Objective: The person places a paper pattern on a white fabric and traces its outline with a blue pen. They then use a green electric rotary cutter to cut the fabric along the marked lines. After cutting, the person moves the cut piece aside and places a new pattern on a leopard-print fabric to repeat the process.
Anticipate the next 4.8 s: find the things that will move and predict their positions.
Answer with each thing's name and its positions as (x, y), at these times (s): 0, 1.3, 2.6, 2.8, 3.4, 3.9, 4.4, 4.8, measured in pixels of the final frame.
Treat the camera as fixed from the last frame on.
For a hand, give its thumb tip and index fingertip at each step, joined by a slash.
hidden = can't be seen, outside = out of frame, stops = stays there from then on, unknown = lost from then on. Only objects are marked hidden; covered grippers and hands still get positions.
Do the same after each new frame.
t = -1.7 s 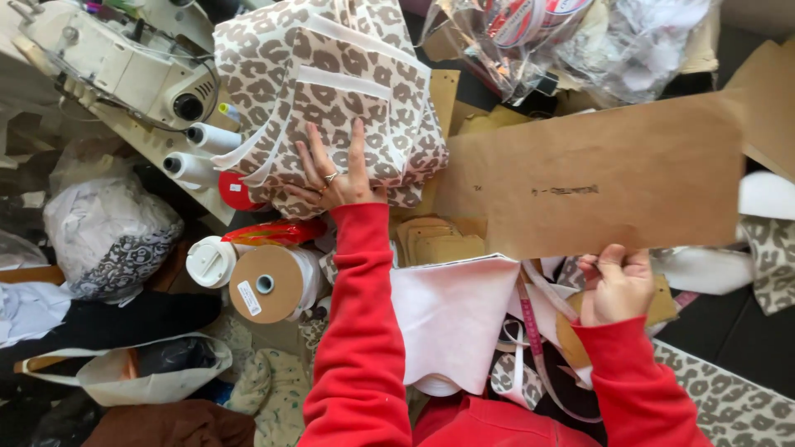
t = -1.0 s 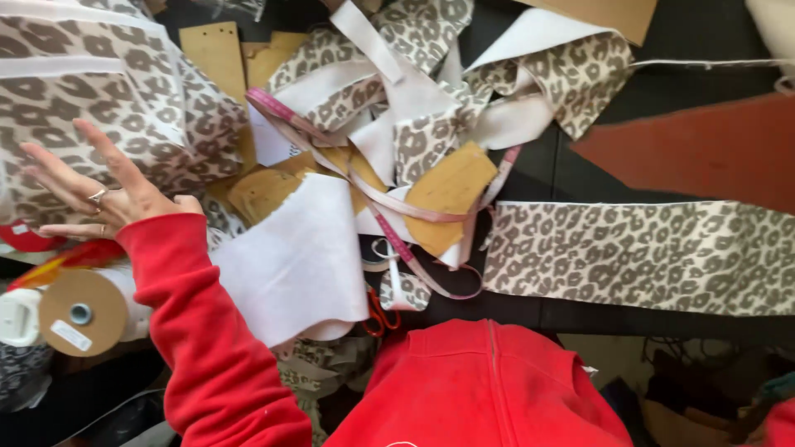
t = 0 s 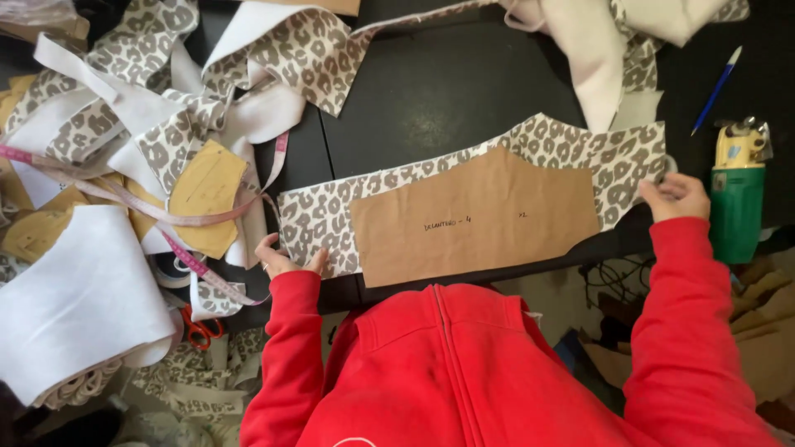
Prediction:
large brown paper pattern: (478, 217) (486, 205) (486, 204) (484, 203) (483, 205) (496, 192) stops
long leopard-print fabric piece: (472, 192) (319, 225) stops
blue pen: (717, 89) (717, 89) (717, 89) (717, 89) (717, 89) (737, 127) (735, 129) (718, 142)
left hand: (320, 253)/(273, 239) (359, 226)/(344, 223) (361, 222)/(350, 221) (357, 223)/(348, 222) (362, 226)/(359, 218) (541, 237)/(557, 215) (556, 241)/(557, 166) (552, 244)/(554, 167)
right hand: (643, 186)/(670, 179) (588, 194)/(599, 184) (593, 189)/(605, 184) (590, 186)/(603, 183) (588, 194)/(601, 189) (697, 155)/(713, 154) (699, 139)/(703, 147) (657, 166)/(665, 149)

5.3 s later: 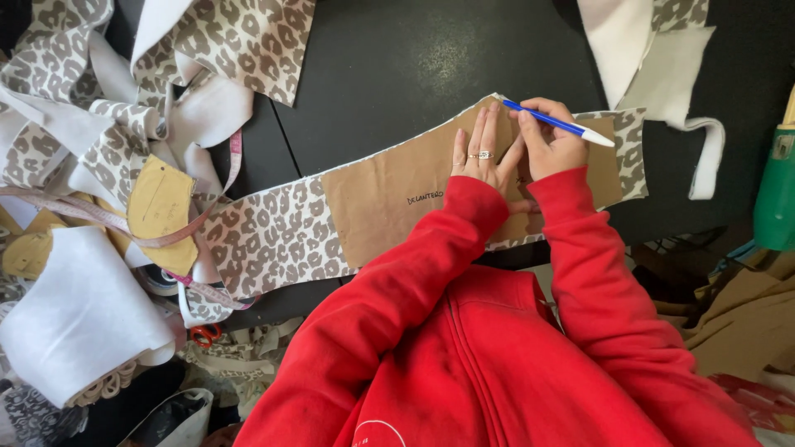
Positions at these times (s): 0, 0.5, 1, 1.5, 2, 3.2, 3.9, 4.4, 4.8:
blue pen: (558, 123) (634, 141) (665, 166) (665, 230) (654, 232) (713, 182) (355, 285) (482, 246) (621, 197)
left hand: (532, 210)/(527, 128) (537, 206)/(527, 128) (572, 194)/(601, 160) (580, 204)/(607, 167) (582, 196)/(624, 177) (564, 201)/(630, 177) (337, 271)/(341, 263) (346, 278)/(347, 266) (350, 286)/(350, 275)
right hand: (523, 113)/(523, 105) (593, 130)/(596, 122) (640, 141)/(641, 135) (643, 203)/(644, 197) (638, 206)/(636, 202) (665, 187)/(666, 181) (351, 287)/(345, 285) (470, 255)/(463, 249) (592, 212)/(591, 211)

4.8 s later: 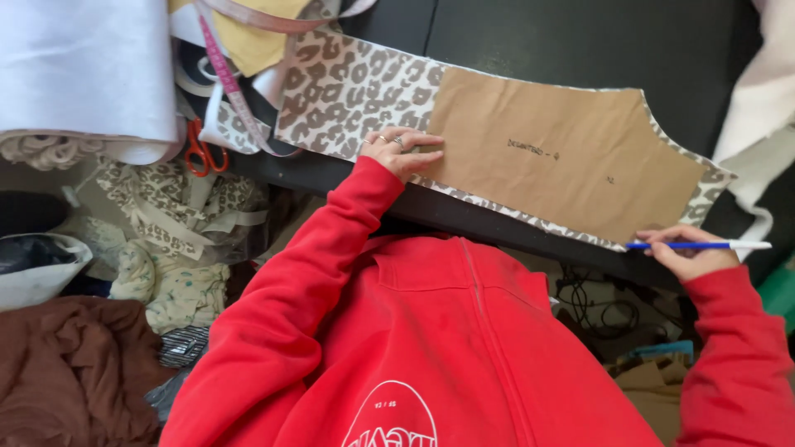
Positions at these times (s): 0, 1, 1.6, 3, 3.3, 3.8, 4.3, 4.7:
blue pen: (698, 245) (409, 109) (426, 49) (442, 89) (444, 90) (470, 64) (412, 62) (402, 49)
pink measuring tape: (224, 68) (266, 43) (247, 128) (295, 98) (306, 100) stops
left hand: (424, 170)/(440, 158) (332, 14)/outside (297, 125)/(295, 128) (358, 117)/(361, 91) (370, 155)/(362, 92) (375, 166)/(365, 97) stops
right hand: (654, 248)/(652, 246) (388, 88)/(380, 79) (406, 53)/(420, 48) (412, 108)/(430, 102) (413, 106)/(431, 101) (452, 51)/(449, 41) (373, 69)/(373, 58) (363, 74)/(362, 69)

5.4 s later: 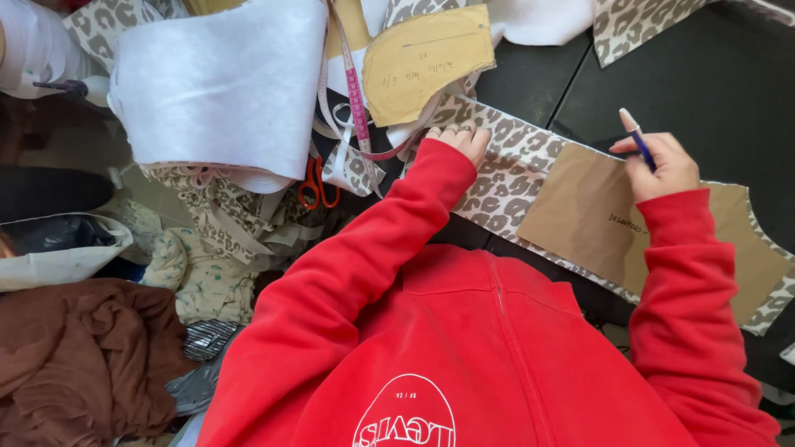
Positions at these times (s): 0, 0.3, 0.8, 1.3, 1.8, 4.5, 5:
large brown paper pattern: (634, 230) (625, 227) (584, 214) (564, 213) (574, 211) (604, 64) (604, 64)
blue pen: (638, 140) (597, 142) (595, 120) (546, 108) (553, 107) (791, 149) (791, 149)
pink measuring tape: (391, 151) (363, 125) (383, 120) stops
left hand: (476, 146)/(476, 131) (459, 93)/(472, 72) (502, 234)/(504, 229) (511, 237)/(521, 236) (512, 239)/(521, 231) (507, 217)/(529, 195) (469, 213)/(491, 201)
right hand: (629, 163)/(616, 149) (585, 178)/(601, 159) (575, 148)/(579, 140) (544, 142)/(546, 133) (545, 141)/(548, 133) unknown

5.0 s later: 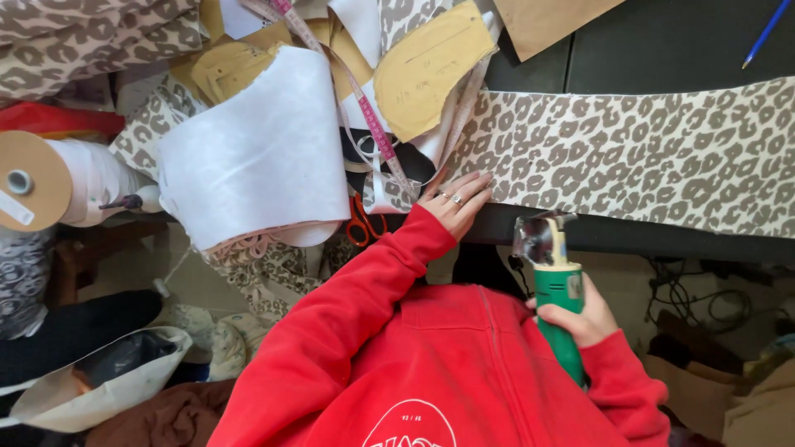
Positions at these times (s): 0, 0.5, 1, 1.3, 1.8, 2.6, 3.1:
green electric rotary cutter: (558, 298) (514, 270) (518, 250) (518, 237) (522, 213) (525, 224) (524, 229)
left hand: (474, 205)/(491, 187) (473, 202)/(486, 189) (477, 202)/(483, 193) (477, 201)/(482, 195) (476, 202)/(482, 196) (494, 177)/(502, 141) (496, 184)/(501, 137)
right hand: (539, 314)/(552, 284) (498, 267)/(513, 251) (492, 247)/(513, 237) (483, 235)/(510, 228) (495, 203)/(517, 197) (489, 224)/(516, 217) (479, 231)/(515, 226)

